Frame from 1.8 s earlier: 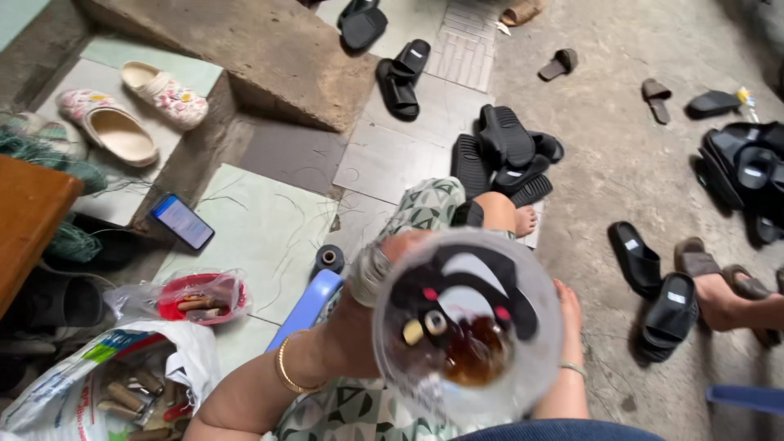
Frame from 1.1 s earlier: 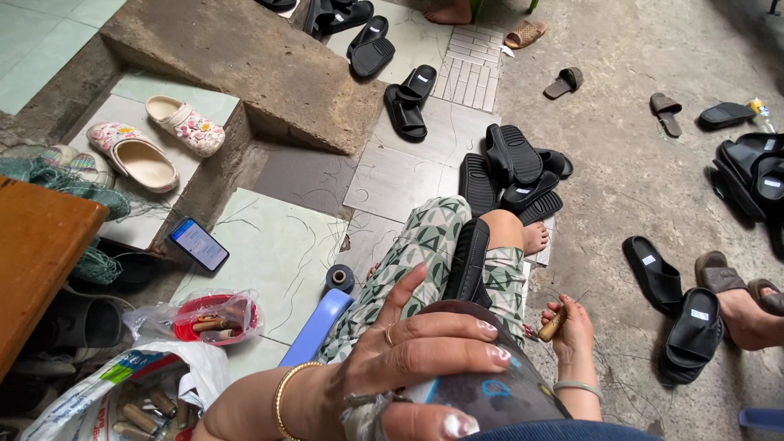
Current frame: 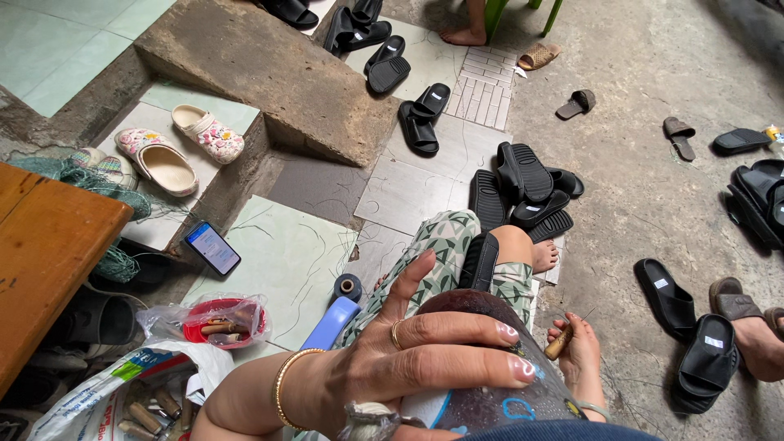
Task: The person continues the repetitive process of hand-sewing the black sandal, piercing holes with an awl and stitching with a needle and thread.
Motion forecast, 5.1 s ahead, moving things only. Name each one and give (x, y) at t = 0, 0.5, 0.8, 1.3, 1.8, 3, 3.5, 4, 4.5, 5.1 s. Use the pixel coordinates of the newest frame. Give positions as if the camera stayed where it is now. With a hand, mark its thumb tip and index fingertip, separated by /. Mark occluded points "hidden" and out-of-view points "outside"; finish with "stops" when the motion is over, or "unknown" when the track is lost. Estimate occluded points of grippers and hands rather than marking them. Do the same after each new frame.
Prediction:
clear plastic cup of dark drink: (480, 374) (483, 374) (485, 376) (488, 377) (533, 409) outside hidden hidden hidden hidden
wooden-handled awl: (560, 341) (559, 342) (559, 342) (559, 342) hidden hidden (556, 344) (540, 339) hidden hidden
left hand: (457, 437)/(509, 378) outside/(515, 382) outside/(519, 382) outside/(522, 378) (474, 293)/(533, 328) (24, 246)/outside unknown

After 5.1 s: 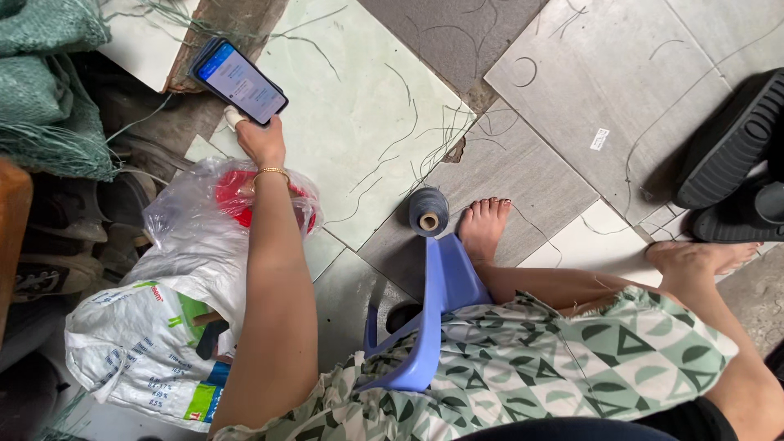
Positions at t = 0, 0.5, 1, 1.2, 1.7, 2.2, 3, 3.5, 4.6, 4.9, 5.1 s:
smartphone in dark case: (240, 83) (236, 79) (231, 69) (238, 86) outside hidden hidden hidden hidden hidden hidden
black slide sandal: (692, 420) (692, 420) (692, 420) (692, 420) (692, 420) (692, 420) outside outside outside outside outside
left hand: (278, 114)/(251, 118) (270, 99)/(217, 99) (252, 54)/(189, 82) (261, 74)/(206, 96) outside (272, 217)/(228, 267) outside outside outside outside outside
right hand: (472, 207)/(469, 214) (466, 208)/(472, 216) (466, 211)/(469, 219) (462, 211)/(467, 217) (471, 238)/(469, 229) outside outside outside outside outside outside

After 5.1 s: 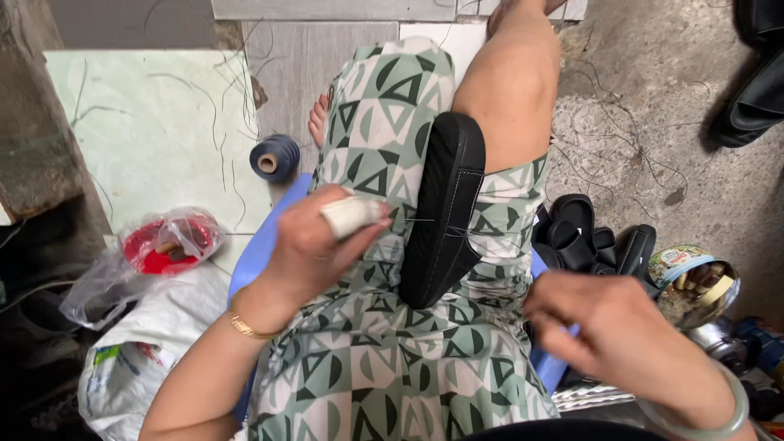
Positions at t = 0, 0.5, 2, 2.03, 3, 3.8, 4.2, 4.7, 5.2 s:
wooden-handled awl: (594, 242) (557, 207) (508, 240) (504, 235) (489, 234) (512, 240) hidden hidden hidden
black slide sandal: (443, 211) (443, 211) (440, 213) (439, 213) (441, 212) (429, 218) stops
strand of sewing thread: (416, 220) (402, 212) (416, 213) (416, 213) (417, 218) (410, 208) hidden hidden hidden
left hand: (389, 229)/(383, 217) (354, 205)/(362, 192) (437, 272)/(457, 139) (436, 272)/(456, 139) (407, 234)/(406, 190) (372, 202)/(352, 207) (357, 191)/(347, 195) (238, 35)/(235, 77) (412, 264)/(416, 152)
right hand: (537, 324)/(536, 333) (544, 209)/(551, 222) (518, 266)/(464, 224) (505, 262)/(463, 222) (487, 253)/(465, 202) (478, 249)/(479, 231) (550, 192)/(562, 212) (535, 227)/(545, 250) (520, 260)/(496, 210)

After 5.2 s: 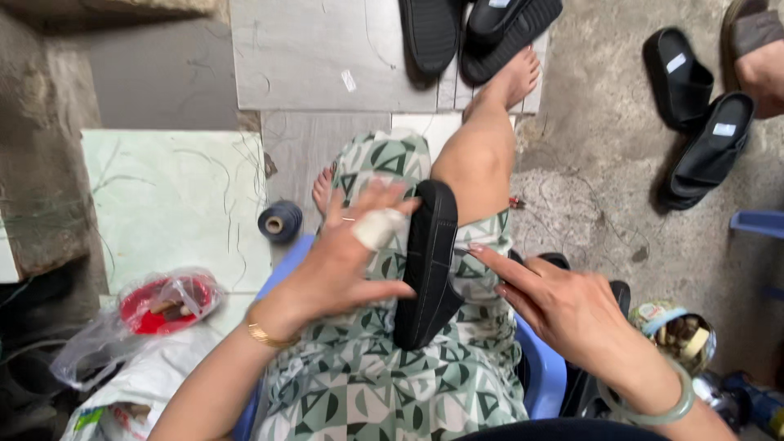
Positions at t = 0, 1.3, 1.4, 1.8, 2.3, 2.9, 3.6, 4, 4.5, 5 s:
wooden-handled awl: hidden (461, 262) hidden hidden hidden hidden hidden hidden (475, 297) hidden
strand of sewing thread: hidden hidden hidden hidden (424, 250) (416, 252) (411, 266) (410, 265) (410, 258) (417, 253)
left hand: (414, 299)/(416, 207) (437, 315)/(436, 207) (414, 265)/(410, 229) (388, 247)/(397, 230) (403, 306)/(403, 279) (388, 265)/(377, 239) (400, 282)/(385, 246) (403, 298)/(386, 283) (390, 267)/(384, 262) (346, 231)/(376, 232)
right hand: (504, 295)/(481, 252) (452, 283)/(452, 258) (456, 287)/(454, 246) (460, 278)/(435, 245) (469, 277)/(441, 246) (455, 272)/(441, 245) (463, 301)/(437, 251) (517, 352)/(495, 358) (451, 305)/(479, 299) (476, 300)/(474, 251)

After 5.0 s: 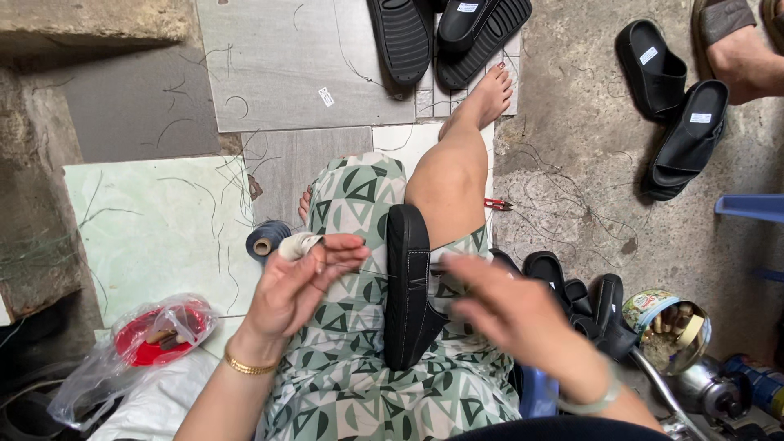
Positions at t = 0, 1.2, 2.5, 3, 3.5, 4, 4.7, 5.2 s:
wooden-handled awl: hidden (468, 279) (439, 280) (451, 284) (463, 289) (466, 283) (470, 276) (452, 268)
strand of sewing thread: (392, 277) hidden hidden (397, 275) (389, 268) (383, 262) (390, 266) hidden
left hand: (318, 262)/(348, 260) (416, 323)/(399, 213) (385, 283)/(393, 255) (381, 277)/(352, 285) (356, 262)/(350, 263) (248, 159)/(256, 180) (413, 307)/(402, 207) (417, 304)/(404, 208)
right hand: (456, 317)/(448, 269) (472, 303)/(433, 271) (441, 298)/(426, 258) (504, 345)/(517, 336) (449, 279)/(449, 283) (474, 268)/(484, 287) (472, 300)/(436, 267) (444, 293)/(433, 262)

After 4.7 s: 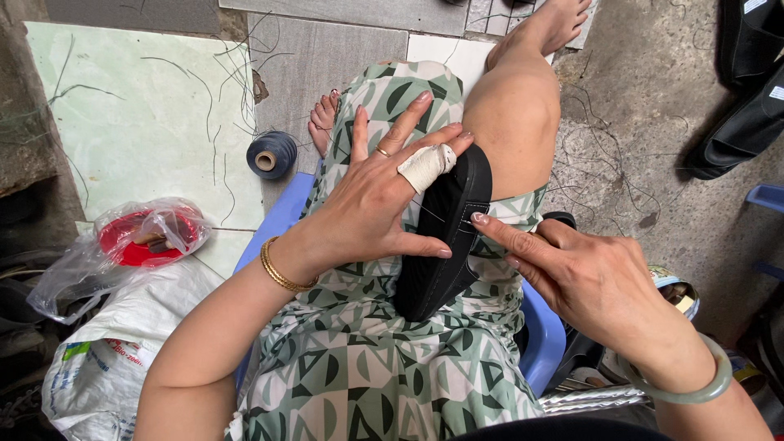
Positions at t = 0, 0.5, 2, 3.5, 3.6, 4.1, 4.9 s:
wooden-handled awl: (524, 241) (500, 227) (540, 241) (623, 200) (605, 207) (525, 235) (495, 227)
strand of sewing thread: (434, 216) hidden (435, 219) (404, 181) (402, 190) (435, 208) (433, 226)
left hand: (448, 264)/(467, 145) (452, 261)/(467, 147) (417, 228)/(390, 227) (311, 78)/(321, 106) (281, 113)/(264, 91) (454, 269)/(470, 147) (459, 270)/(472, 154)
right hand: (517, 268)/(486, 224) (483, 253)/(479, 216) (514, 242)/(500, 241) (591, 207)/(615, 182) (594, 221)/(605, 194) (525, 262)/(490, 216) (489, 247)/(497, 220)

